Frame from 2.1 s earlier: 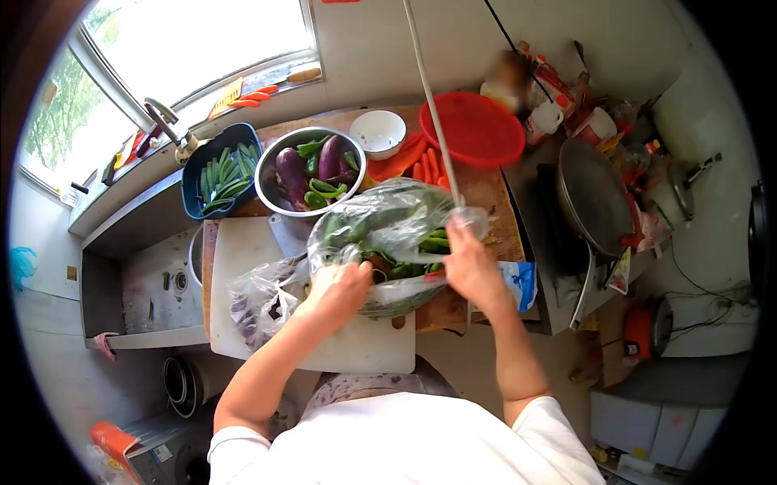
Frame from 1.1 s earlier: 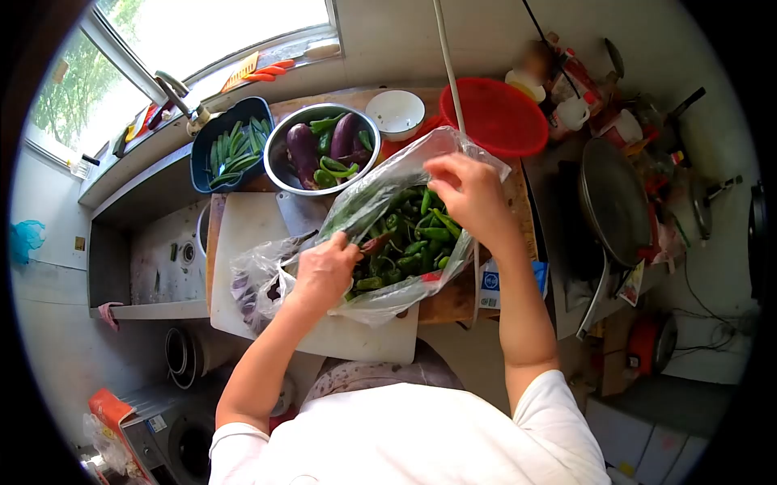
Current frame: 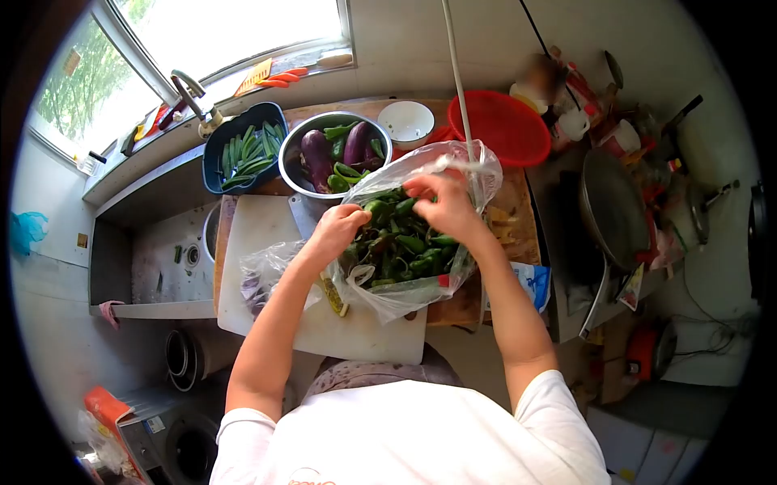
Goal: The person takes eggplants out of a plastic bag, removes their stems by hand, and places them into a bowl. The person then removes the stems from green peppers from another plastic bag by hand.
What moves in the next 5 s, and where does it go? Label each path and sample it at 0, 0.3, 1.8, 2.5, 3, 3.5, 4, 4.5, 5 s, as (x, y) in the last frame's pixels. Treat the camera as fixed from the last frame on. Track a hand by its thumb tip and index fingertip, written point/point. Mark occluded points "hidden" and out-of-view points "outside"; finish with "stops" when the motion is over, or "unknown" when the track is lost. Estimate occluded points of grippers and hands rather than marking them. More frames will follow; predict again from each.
long green pepper: (374, 210) (394, 252) (384, 299) (393, 308) (403, 317) (398, 305) (366, 261) (355, 271) (360, 276)
left hand: (369, 219)/(369, 224) (386, 267)/(387, 272) (363, 313)/(361, 304) (367, 301)/(360, 302) (367, 306)/(363, 310) (358, 298)/(358, 304) (338, 258)/(332, 270) (341, 262)/(334, 274) (316, 255)/(325, 282)
right hand: (419, 206)/(407, 183) (406, 259)/(395, 237) (375, 315)/(374, 297) (368, 289)/(375, 295) (374, 287)/(374, 299) (371, 281)/(366, 291) (350, 267)/(355, 253) (355, 278)/(365, 273) (347, 289)/(338, 285)

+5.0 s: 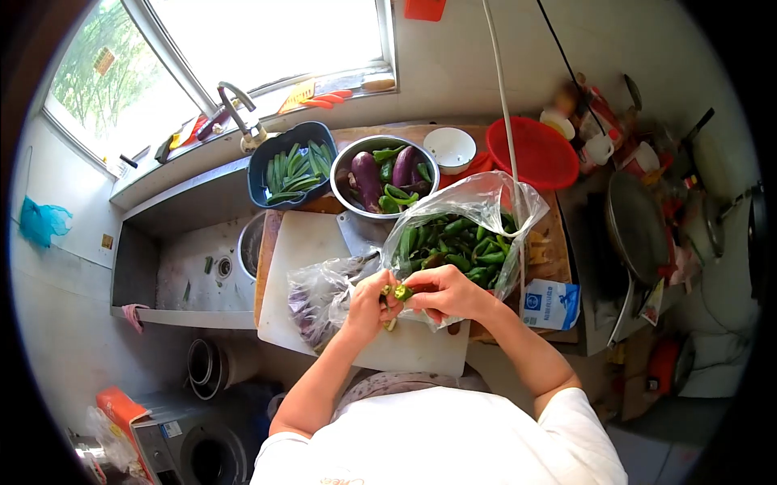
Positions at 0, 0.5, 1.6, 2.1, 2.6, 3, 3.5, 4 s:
long green pepper: (415, 291) (396, 159) (410, 162) hidden hidden hidden hidden hidden
green pepper: hidden hidden (401, 250) (370, 259) (366, 263) (355, 264) (372, 256) (390, 238)
left hand: (381, 269)/(388, 295) (347, 268)/(362, 296) (390, 270)/(379, 250) (364, 240)/(372, 253) (360, 241)/(362, 252) (349, 248)/(356, 260) (348, 232)/(352, 245) (394, 221)/(392, 232)
right hand: (412, 301)/(402, 298) (402, 183)/(398, 164) (419, 244)/(408, 236) (394, 271)/(391, 251) (377, 275)/(383, 268) (368, 267)/(372, 264) (379, 264)/(379, 248) (404, 250)/(412, 243)

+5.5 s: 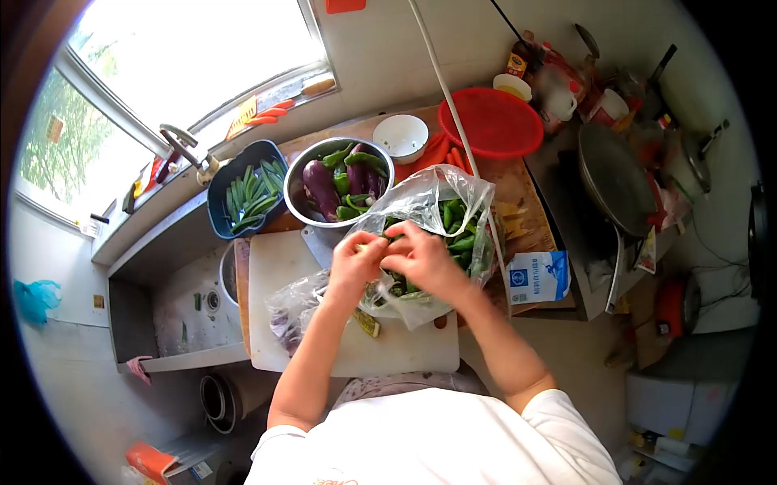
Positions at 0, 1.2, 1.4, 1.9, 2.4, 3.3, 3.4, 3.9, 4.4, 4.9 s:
clear plastic bag of green peppers: (431, 242) (419, 253) stops
plump green pepper: hidden (387, 273) (383, 267) (371, 272) (366, 274) (341, 247) (332, 235) (327, 179) stops
left hand: (384, 242)/(384, 245) (377, 288)/(373, 278) (382, 279)/(377, 261) (357, 253)/(366, 260) (351, 255)/(357, 263) (325, 224)/(340, 242) (311, 214)/(335, 226) (388, 233)/(392, 243) (353, 287)/(363, 281) (352, 268)/(361, 276)
right hand: (390, 253)/(393, 235) (428, 241)/(429, 234) (412, 254)/(415, 243) (385, 287)/(388, 284) (377, 281)/(382, 287) (398, 268)/(409, 273) (403, 264)/(412, 269) (392, 259)/(399, 259) (369, 271)/(367, 263) (396, 265)/(394, 253)

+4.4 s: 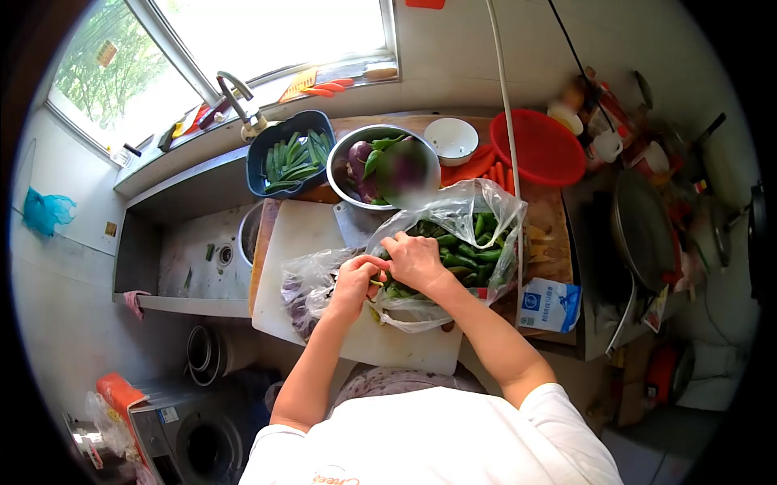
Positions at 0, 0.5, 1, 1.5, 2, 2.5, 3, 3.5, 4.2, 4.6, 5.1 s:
dark spoiled pepper: hidden hidden hidden hidden (379, 257) (371, 263) (392, 258) (412, 282) (278, 385) (259, 439) hidden
left hand: (376, 269)/(386, 266) (380, 250)/(386, 260) (377, 281)/(374, 282) (382, 275)/(372, 274) (376, 274)/(369, 274) (355, 266)/(354, 275) (382, 262)/(383, 272) (406, 308)/(393, 277) (278, 386)/(280, 386) (249, 431)/(252, 431) (249, 407)/(243, 406)
right hand: (394, 257)/(394, 250) (423, 258)/(423, 245) (391, 271)/(389, 268) (425, 273)/(409, 270) (415, 258)/(417, 248) (426, 261)/(424, 242) (439, 262)/(439, 228) (402, 299)/(399, 279) (289, 398)/(290, 389) (270, 415)/(269, 406) (285, 395)/(283, 392)

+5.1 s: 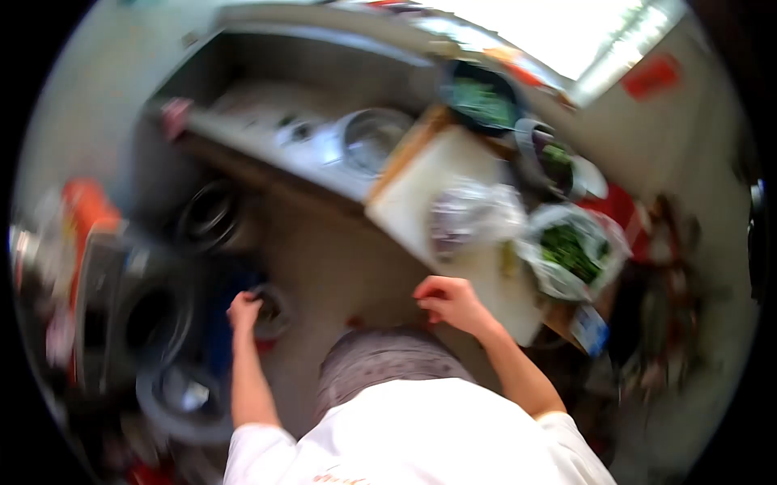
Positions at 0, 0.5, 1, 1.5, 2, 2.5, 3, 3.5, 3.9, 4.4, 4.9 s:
small brownish pepper: hidden hidden hidden (595, 256) (572, 244) (564, 243) (545, 219) hidden hidden hidden hidden
left hand: (258, 303)/(249, 298) (562, 234)/(565, 234) (566, 279)/(569, 265) (597, 256)/(591, 253) (577, 219)/(578, 224) (566, 209)/(571, 216) (548, 190)/(560, 204) (563, 263)/(563, 259) (566, 282)/(565, 266) (586, 229)/(584, 240) (586, 226)/(581, 232)
right hand: (421, 303)/(418, 298) (601, 271)/(598, 264) (597, 268)/(600, 260) (601, 260)/(597, 254) (576, 255)/(569, 254) (566, 249)/(562, 250) (580, 255)/(574, 254) (586, 275)/(582, 270) (577, 283)/(574, 279) (583, 260)/(580, 257) (592, 260)/(591, 252)

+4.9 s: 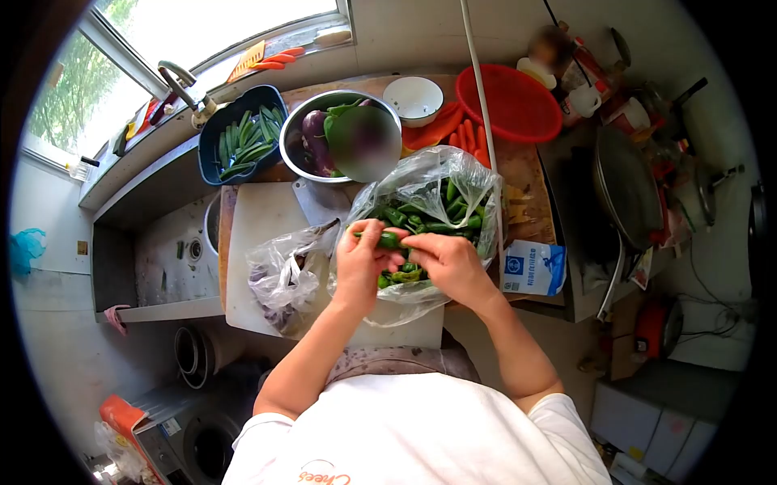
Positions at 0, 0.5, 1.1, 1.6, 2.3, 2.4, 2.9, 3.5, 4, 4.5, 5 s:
small green pepper: (387, 240) (397, 280) (281, 337) (247, 436) (272, 439) hidden hidden hidden hidden (259, 470) hidden
short bright green pepper: hidden hidden hidden hidden (266, 419) (263, 420) (261, 432) (257, 421) (262, 443) (253, 464) (259, 460)
left hand: (374, 220)/(380, 225) (401, 285)/(400, 272) (293, 327)/(296, 322) (244, 432)/(251, 433) (262, 426)/(265, 415) (260, 418)/(264, 411) (238, 416)/(251, 426) (245, 410)/(257, 418) (245, 436)/(253, 442) (246, 465)/(247, 466) (240, 451)/(253, 457)
right hand: (413, 255)/(409, 241) (424, 298)/(426, 263) (442, 284)/(441, 275) (456, 251)/(453, 245) (277, 412)/(272, 408) (274, 422)/(268, 418) (270, 436)/(274, 436) (263, 426)/(262, 422) (258, 446)/(260, 443) (258, 468)/(258, 460) (262, 461)/(267, 459)

